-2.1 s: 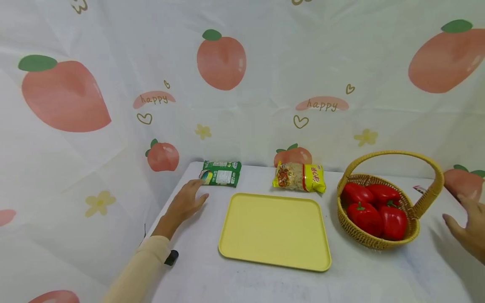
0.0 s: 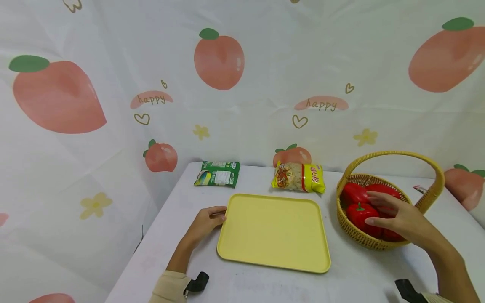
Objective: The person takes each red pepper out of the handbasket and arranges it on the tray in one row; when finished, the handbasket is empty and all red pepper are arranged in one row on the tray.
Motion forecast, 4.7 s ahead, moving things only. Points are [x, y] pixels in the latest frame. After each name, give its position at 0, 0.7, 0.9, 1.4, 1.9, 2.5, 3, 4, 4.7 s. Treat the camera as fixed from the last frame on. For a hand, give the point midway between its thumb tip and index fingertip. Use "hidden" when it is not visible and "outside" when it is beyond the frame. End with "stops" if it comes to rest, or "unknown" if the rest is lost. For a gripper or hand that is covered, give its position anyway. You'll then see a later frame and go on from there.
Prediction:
red bell pepper: [363, 218] [363, 218] [363, 217] [367, 214] [369, 212] [357, 207] [310, 205] [251, 200] [248, 200]
right hand: [365, 208] [365, 212] [364, 215] [369, 207] [373, 209] [358, 205] [310, 203] [250, 199] [245, 198]

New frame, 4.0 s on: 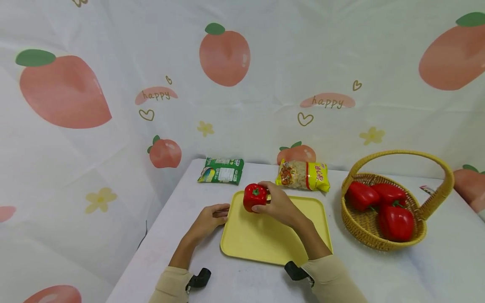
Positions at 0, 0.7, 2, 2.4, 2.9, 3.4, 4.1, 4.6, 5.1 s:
right hand: [253, 197] [249, 196] [252, 192] [269, 195] [309, 206] [353, 213] [385, 207] [395, 206] [397, 204]

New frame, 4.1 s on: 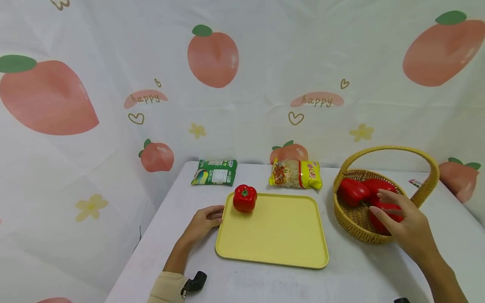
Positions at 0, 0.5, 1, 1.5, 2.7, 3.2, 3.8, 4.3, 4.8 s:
red bell pepper: [385, 217] [386, 217] [386, 217] [381, 216] [377, 216] [378, 208] [377, 204] [375, 202] [344, 201]
right hand: [375, 202] [385, 201] [387, 199] [379, 198] [375, 208] [379, 203] [382, 201] [379, 202] [346, 202]

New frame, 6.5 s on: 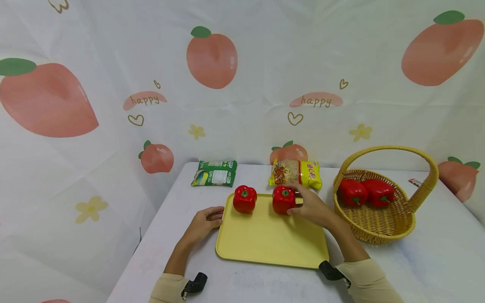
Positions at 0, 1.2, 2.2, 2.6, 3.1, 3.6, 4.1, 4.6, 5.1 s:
right hand: [284, 199] [286, 199] [341, 207] [359, 206] [370, 194] [369, 179] [360, 173] [352, 174] [348, 182]

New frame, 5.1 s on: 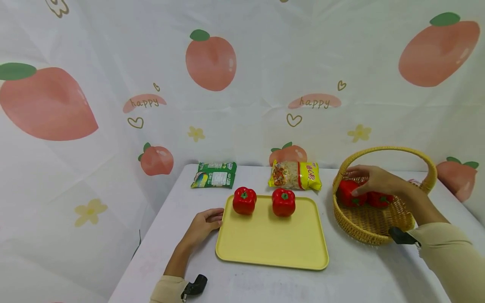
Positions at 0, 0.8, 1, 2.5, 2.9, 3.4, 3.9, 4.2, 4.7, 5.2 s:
red bell pepper: [351, 194] [349, 193] [349, 193] [352, 188] [363, 191] [352, 210] [317, 226] [298, 230] [272, 234] [253, 234]
right hand: [347, 182] [348, 187] [350, 186] [353, 186] [365, 189] [354, 208] [319, 224] [299, 229] [271, 233] [251, 234]

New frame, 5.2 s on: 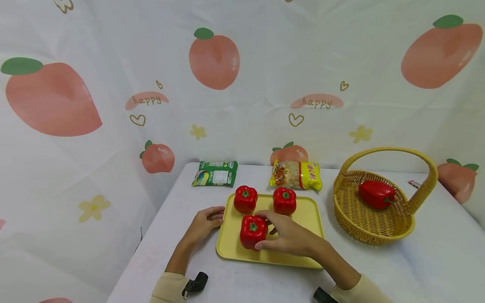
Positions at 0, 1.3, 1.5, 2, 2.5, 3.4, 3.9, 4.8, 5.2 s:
red bell pepper: [254, 232] [245, 237] stops
right hand: [252, 232] [244, 237] [244, 237] [245, 237] [246, 236] [292, 224] [347, 217] [366, 174] [367, 172]

